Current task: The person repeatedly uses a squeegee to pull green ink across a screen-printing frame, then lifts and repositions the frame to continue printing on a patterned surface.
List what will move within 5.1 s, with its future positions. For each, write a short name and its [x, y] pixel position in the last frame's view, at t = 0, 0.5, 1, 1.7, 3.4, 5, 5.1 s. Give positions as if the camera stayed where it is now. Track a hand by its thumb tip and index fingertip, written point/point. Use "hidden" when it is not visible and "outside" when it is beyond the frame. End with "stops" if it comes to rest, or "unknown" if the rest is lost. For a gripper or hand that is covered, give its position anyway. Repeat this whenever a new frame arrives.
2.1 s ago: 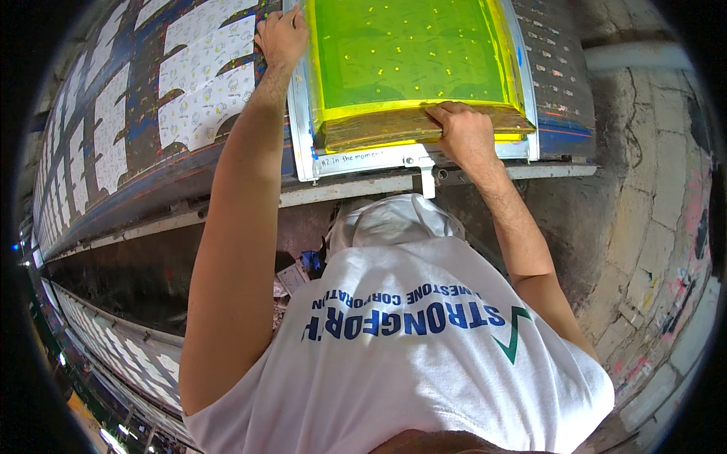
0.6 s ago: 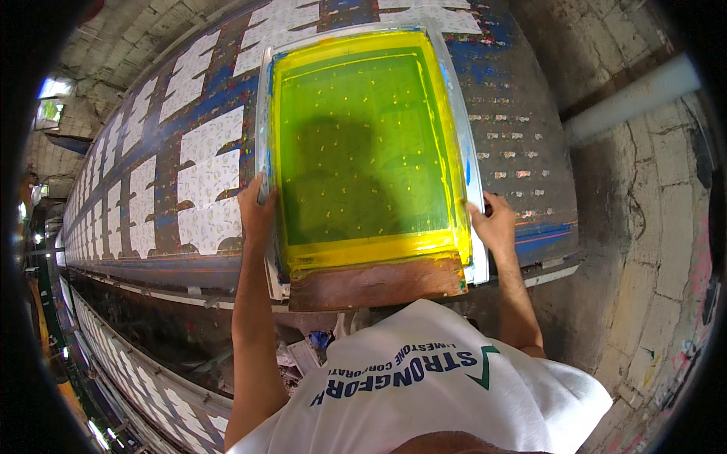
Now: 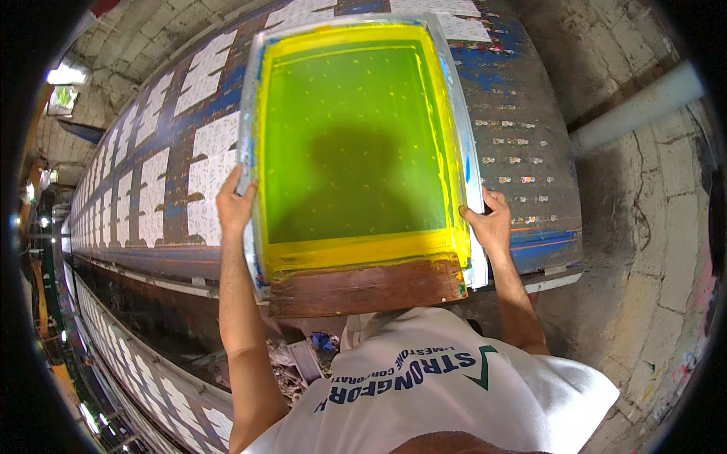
aluminium screen-printing frame with green mesh: [357, 138] [236, 212] [173, 280] [139, 254] [95, 254] [87, 248] [87, 249]
wooden squeegee: [368, 288] [309, 335] [254, 352] [188, 313] [113, 280] [97, 267] [97, 267]
left hand: [252, 182]/[240, 165] [179, 292]/[165, 283] [171, 327]/[160, 322] [125, 279]/[129, 274] [88, 265]/[91, 261] [85, 255]/[85, 253] [85, 257]/[85, 254]
right hand: [466, 209]/[474, 188] [344, 223]/[348, 183] [245, 258]/[242, 224] [194, 228]/[199, 200] [107, 238]/[110, 227] [90, 236]/[92, 229] [90, 237]/[91, 230]

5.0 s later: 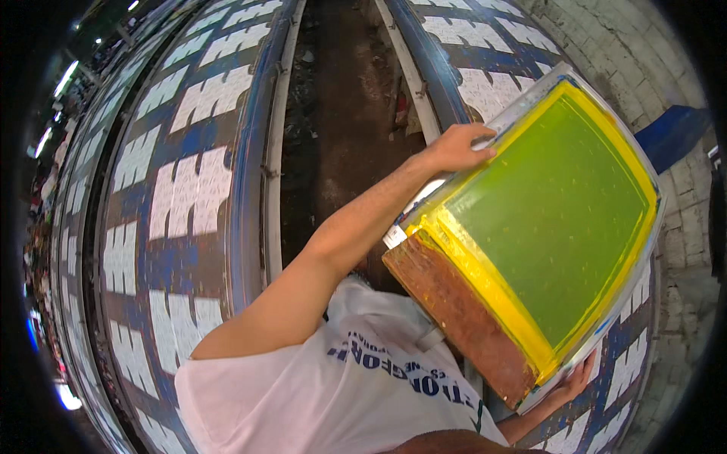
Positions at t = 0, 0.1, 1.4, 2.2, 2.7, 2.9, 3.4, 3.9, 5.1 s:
aluminium screen-printing frame with green mesh: [543, 225] [540, 213] outside outside outside outside outside outside outside
wooden squeegee: [460, 321] [457, 309] [387, 19] outside outside outside outside outside outside
left hand: [500, 156]/[501, 133] [487, 138]/[488, 116] outside outside outside outside outside outside outside
right hand: [582, 367]/[593, 354] [582, 351]/[593, 338] [469, 15]/[483, 20] outside outside outside outside outside outside

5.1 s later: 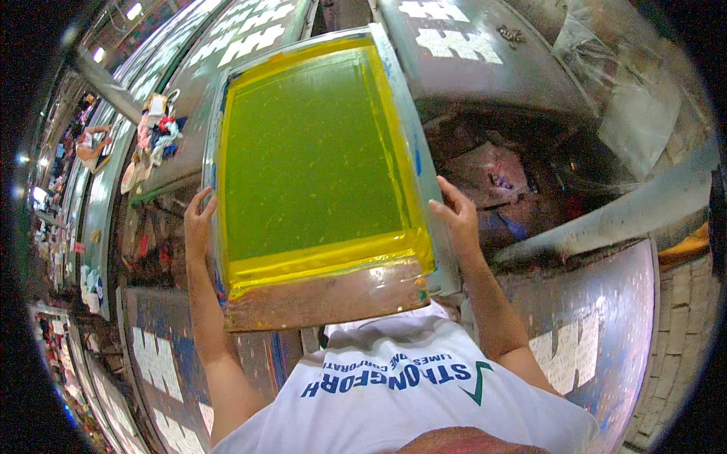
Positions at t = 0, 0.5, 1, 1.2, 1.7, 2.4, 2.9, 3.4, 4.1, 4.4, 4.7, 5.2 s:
aluminium screen-printing frame with green mesh: [312, 165] [356, 70] [445, 55] [461, 41] [446, 19] outside outside outside outside outside stops
wooden squeegee: [327, 297] [340, 161] [403, 118] [420, 99] [402, 56] [389, 14] outside outside outside outside outside outside
left hand: [216, 199]/[211, 188] [284, 76]/[282, 71] [401, 31]/[402, 28] [424, 17]/[425, 16] outside/[427, 1] outside outside outside outside outside stops
right hand: [430, 206]/[437, 182] [441, 124]/[457, 109] [502, 128]/[525, 128] [517, 117]/[538, 119] [472, 64]/[496, 72] [440, 10]/[458, 14] outside outside outside outside outside outside

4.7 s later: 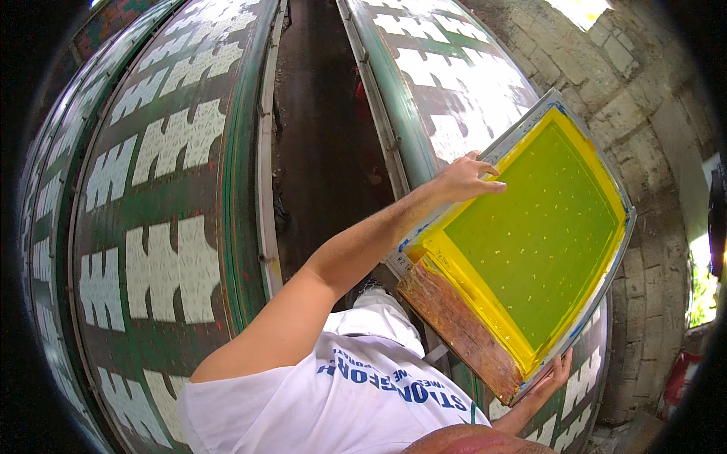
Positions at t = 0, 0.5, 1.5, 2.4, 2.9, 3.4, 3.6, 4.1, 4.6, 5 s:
aluminium screen-printing frame with green mesh: [528, 241] [469, 108] outside outside outside outside outside outside stops
wooden squeegee: [460, 333] [421, 182] [354, 28] outside outside outside outside outside stops
left hand: [502, 196]/[493, 181] [437, 65]/[433, 66] outside outside outside outside outside stops
right hand: [558, 360]/[571, 350] [534, 214]/[544, 213] [422, 22]/[438, 28] outside outside outside outside outside stops

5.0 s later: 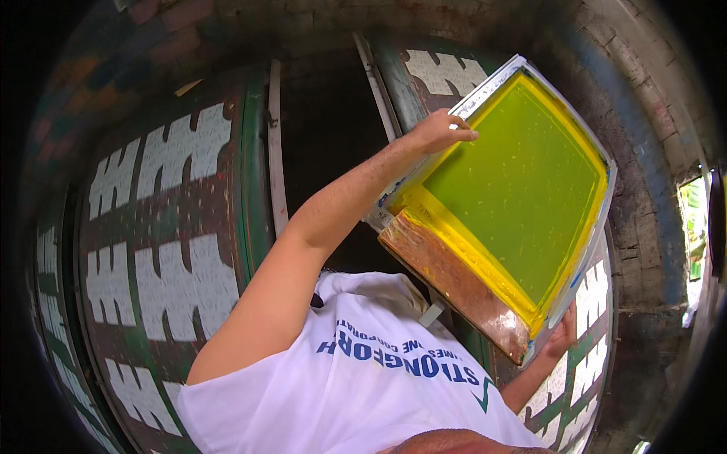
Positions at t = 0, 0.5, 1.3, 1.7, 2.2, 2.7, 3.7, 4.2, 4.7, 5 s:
aluminium screen-printing frame with green mesh: [511, 199] [495, 143] [475, 117] [481, 141] [479, 141] [484, 137] [481, 132] [492, 134] stops
wooden squeegee: [454, 289] [442, 199] [418, 140] [432, 149] [433, 147] [436, 147] [432, 145] [449, 136] [458, 145] [445, 147]
left hand: [479, 137]/[469, 133] [456, 74]/[452, 76] [440, 55]/[452, 43] [463, 63]/[476, 51] [460, 64]/[472, 50] [463, 62]/[473, 48] [453, 67]/[460, 55] [469, 62]/[472, 57] [467, 67]/[475, 65] [469, 67]/[477, 67]
right hand: [568, 313]/[570, 296] [555, 231]/[562, 226] [524, 193]/[526, 192] [528, 211]/[527, 214] [526, 211]/[530, 213] [528, 214]/[529, 215] [490, 178]/[511, 179] [461, 158]/[464, 144] [468, 160]/[471, 154] [450, 162]/[460, 144]

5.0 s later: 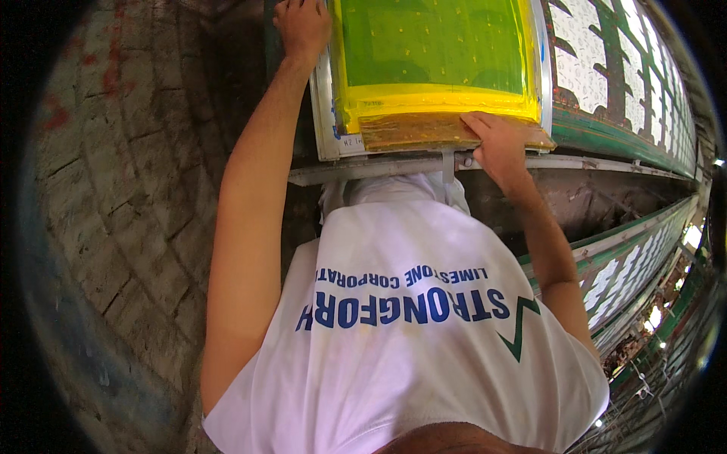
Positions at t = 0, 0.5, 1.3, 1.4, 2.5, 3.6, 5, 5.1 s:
aluminium screen-printing frame with green mesh: [434, 25] [434, 25] [434, 25] [434, 25] [434, 25] [421, 17] [538, 28] [550, 34]
wooden squeegee: [457, 131] outside outside outside [461, 108] [471, 140] [560, 144] [569, 146]
left hand: [318, 4]/outside [316, 14]/outside [311, 20]/[315, 1] [310, 21]/[314, 1] [324, 3]/outside [304, 12]/outside outside [505, 12]/outside
right hand: [478, 141]/[463, 112] [457, 2]/outside outside outside [488, 115]/[471, 99] [498, 154]/[492, 121] [596, 114]/[603, 101] [600, 118]/[607, 105]

